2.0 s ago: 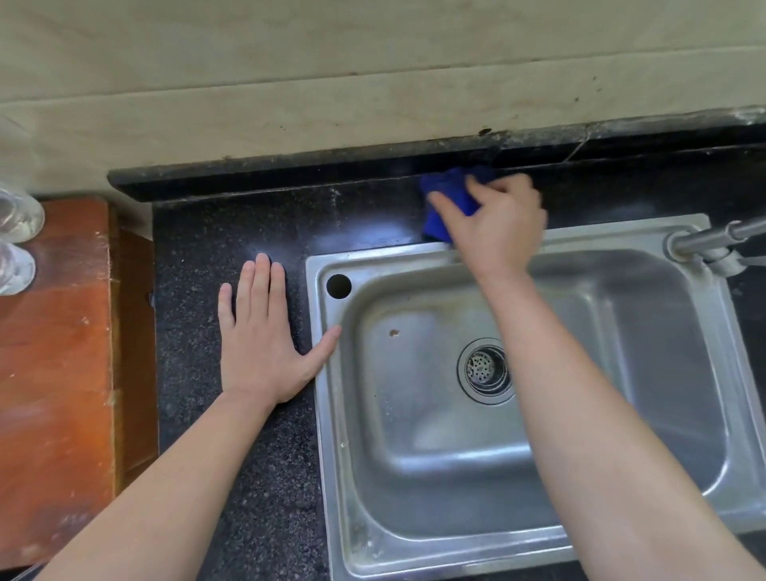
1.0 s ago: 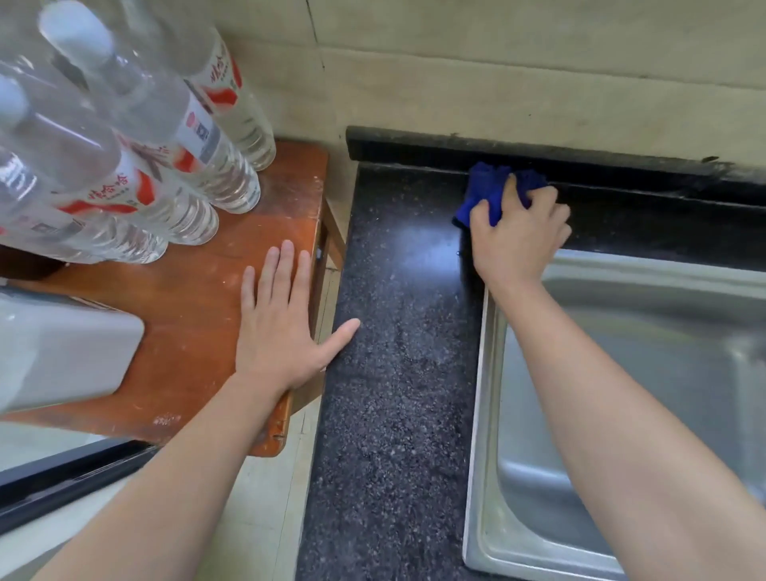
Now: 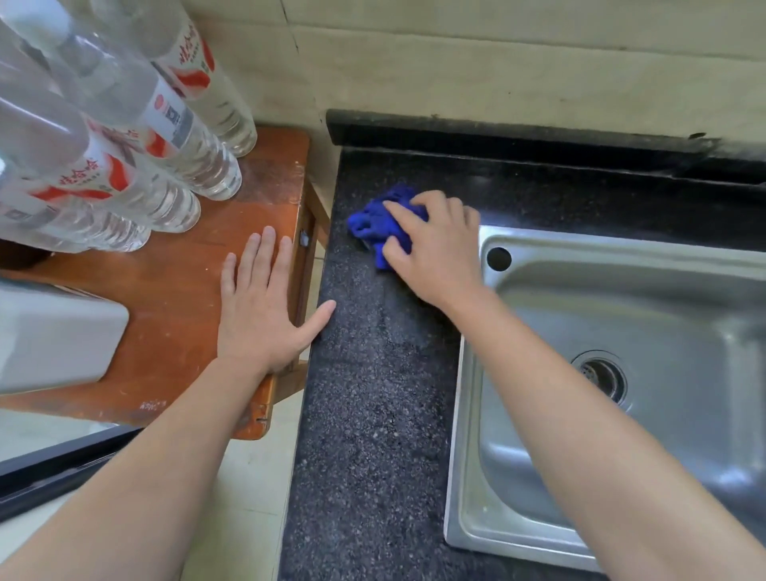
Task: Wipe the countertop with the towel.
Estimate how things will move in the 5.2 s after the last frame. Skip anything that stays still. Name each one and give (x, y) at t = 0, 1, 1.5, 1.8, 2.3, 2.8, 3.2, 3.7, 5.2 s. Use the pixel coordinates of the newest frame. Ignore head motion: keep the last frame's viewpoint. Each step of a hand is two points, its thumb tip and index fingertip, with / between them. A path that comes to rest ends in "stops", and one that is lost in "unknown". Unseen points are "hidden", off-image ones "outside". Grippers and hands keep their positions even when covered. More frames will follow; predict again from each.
blue towel: (385, 223) (384, 429) (324, 425) outside outside outside outside outside outside
left hand: (329, 297)/(281, 237) (302, 288)/(282, 242) (301, 280)/(283, 239) (413, 420)/(380, 360) outside/(611, 515) outside/(607, 514) outside/(663, 519) outside outside
right hand: (396, 238)/(397, 207) (370, 464)/(383, 415) (307, 460)/(325, 412) outside/(412, 575) outside outside outside outside outside

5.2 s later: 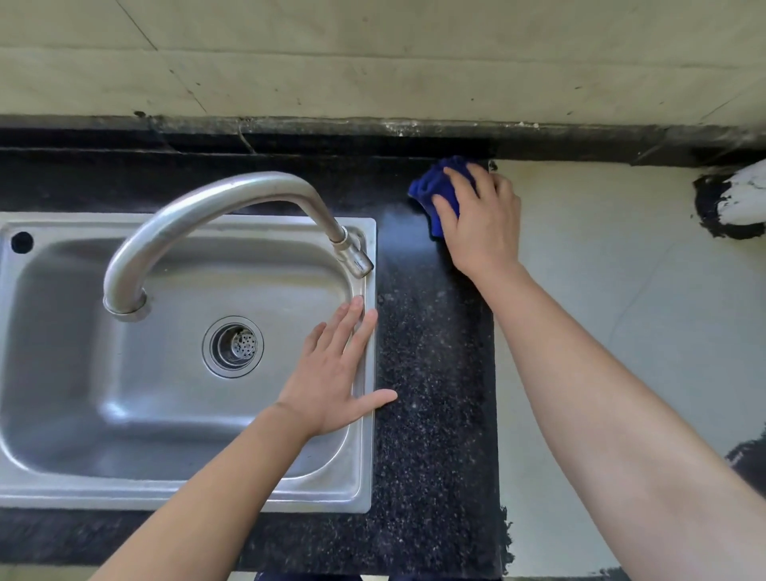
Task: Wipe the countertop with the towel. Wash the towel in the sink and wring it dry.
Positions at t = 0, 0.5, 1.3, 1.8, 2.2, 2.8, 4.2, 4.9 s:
blue towel: (440, 192) (410, 187) (439, 188) (452, 218) (410, 273) (326, 554) (175, 408) (184, 401)
left hand: (396, 389)/(371, 310) (395, 390)/(370, 309) (395, 390)/(371, 308) (398, 391)/(370, 307) (327, 401)/(312, 345) outside/(160, 505) (139, 400)/(137, 384) (149, 390)/(161, 396)
right hand: (442, 197)/(455, 174) (414, 189)/(422, 162) (436, 189)/(458, 178) (462, 232)/(466, 198) (399, 303)/(398, 260) outside/(318, 540) (234, 387)/(229, 357) (225, 399)/(218, 382)

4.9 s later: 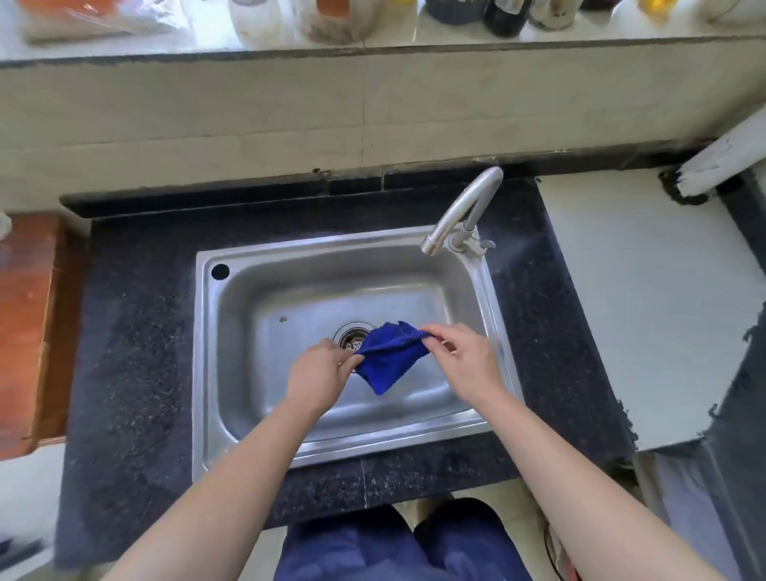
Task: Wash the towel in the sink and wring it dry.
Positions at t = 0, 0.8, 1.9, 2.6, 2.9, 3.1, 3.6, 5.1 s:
blue towel: (389, 353) (373, 332) (377, 339) (374, 350) (375, 359) (371, 338) (374, 367) (385, 337)
left hand: (358, 353)/(356, 363) (353, 359)/(351, 348) (357, 338)/(340, 306) (354, 334)/(348, 319) (344, 358)/(344, 352) (336, 329)/(337, 324) (364, 400)/(342, 401) (360, 338)/(352, 344)
right hand: (428, 339)/(419, 330) (436, 349)/(430, 342) (451, 299)/(461, 258) (399, 345)/(402, 325) (401, 341)/(402, 337) (408, 319)/(405, 314) (400, 393)/(393, 367) (416, 310)/(413, 305)

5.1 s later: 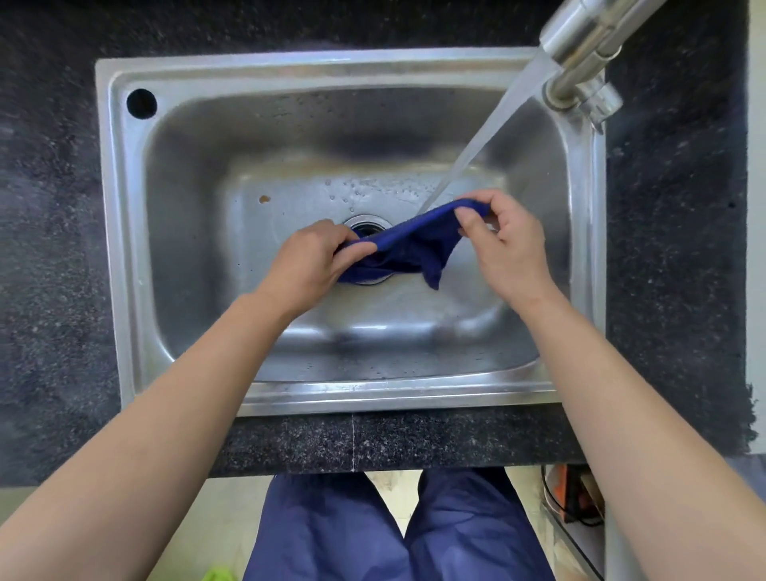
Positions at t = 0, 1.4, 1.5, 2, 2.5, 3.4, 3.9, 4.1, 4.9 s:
blue towel: (407, 247) (387, 193) (392, 177) (388, 251) (386, 260) (385, 240) (385, 257) (385, 258) (388, 263)
left hand: (369, 243)/(356, 250) (309, 171)/(314, 181) (304, 166)/(310, 177) (353, 255)/(334, 215) (350, 274)/(354, 251) (356, 254)/(345, 254) (365, 296)/(383, 265) (370, 303)/(365, 298) (361, 279)/(351, 261)
right hand: (464, 208)/(460, 200) (457, 203)/(463, 189) (474, 203)/(476, 184) (409, 275)/(414, 218) (413, 267)/(421, 248) (435, 263)/(424, 244) (410, 280)/(407, 266) (416, 275)/(406, 266) (414, 265)/(422, 254)

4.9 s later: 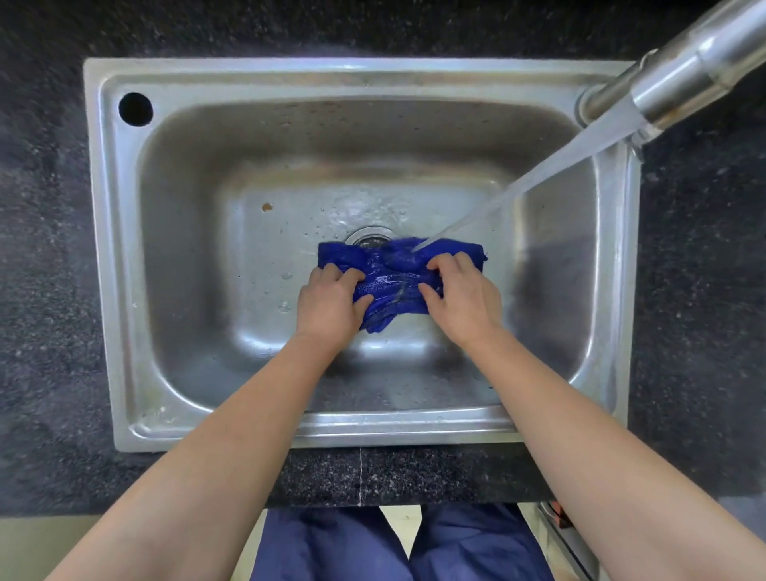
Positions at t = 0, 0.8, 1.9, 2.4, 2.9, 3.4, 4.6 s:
blue towel: (397, 278) (404, 267) (409, 270) (439, 231) (404, 290) (404, 287) (404, 227)
left hand: (368, 295)/(358, 275) (391, 277)/(378, 285) (329, 315)/(340, 311) (324, 158)/(339, 146) (338, 343)/(332, 341) (356, 250)/(352, 224) (358, 252)/(349, 249)
right hand: (425, 282)/(434, 269) (447, 259)/(454, 263) (479, 338)/(462, 326) (564, 194)/(563, 173) (466, 353)/(455, 336) (452, 265)/(457, 225) (482, 254)/(473, 235)

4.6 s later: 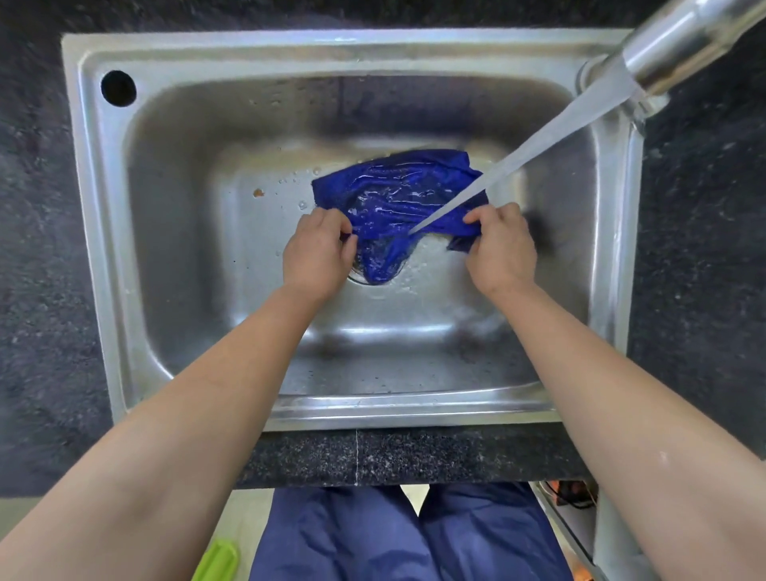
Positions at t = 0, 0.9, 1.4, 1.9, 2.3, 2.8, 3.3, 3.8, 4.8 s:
blue towel: (400, 210) (400, 223) (407, 219) (406, 212) (410, 216) (413, 218) (407, 228) (410, 235) (411, 247)
left hand: (353, 236)/(344, 232) (315, 287)/(312, 271) (397, 258)/(393, 256) (382, 231)/(382, 233) (387, 220)/(391, 231) (389, 212)/(393, 222) (380, 252)/(367, 214) (360, 224)/(361, 208) (378, 257)/(369, 226)
right hand: (480, 236)/(470, 217) (412, 257)/(412, 244) (428, 253)/(418, 249) (415, 237)/(427, 253) (411, 234)/(430, 255) (434, 226)/(417, 233) (429, 250)/(429, 224) (470, 225)/(472, 198) (472, 253)/(450, 226)

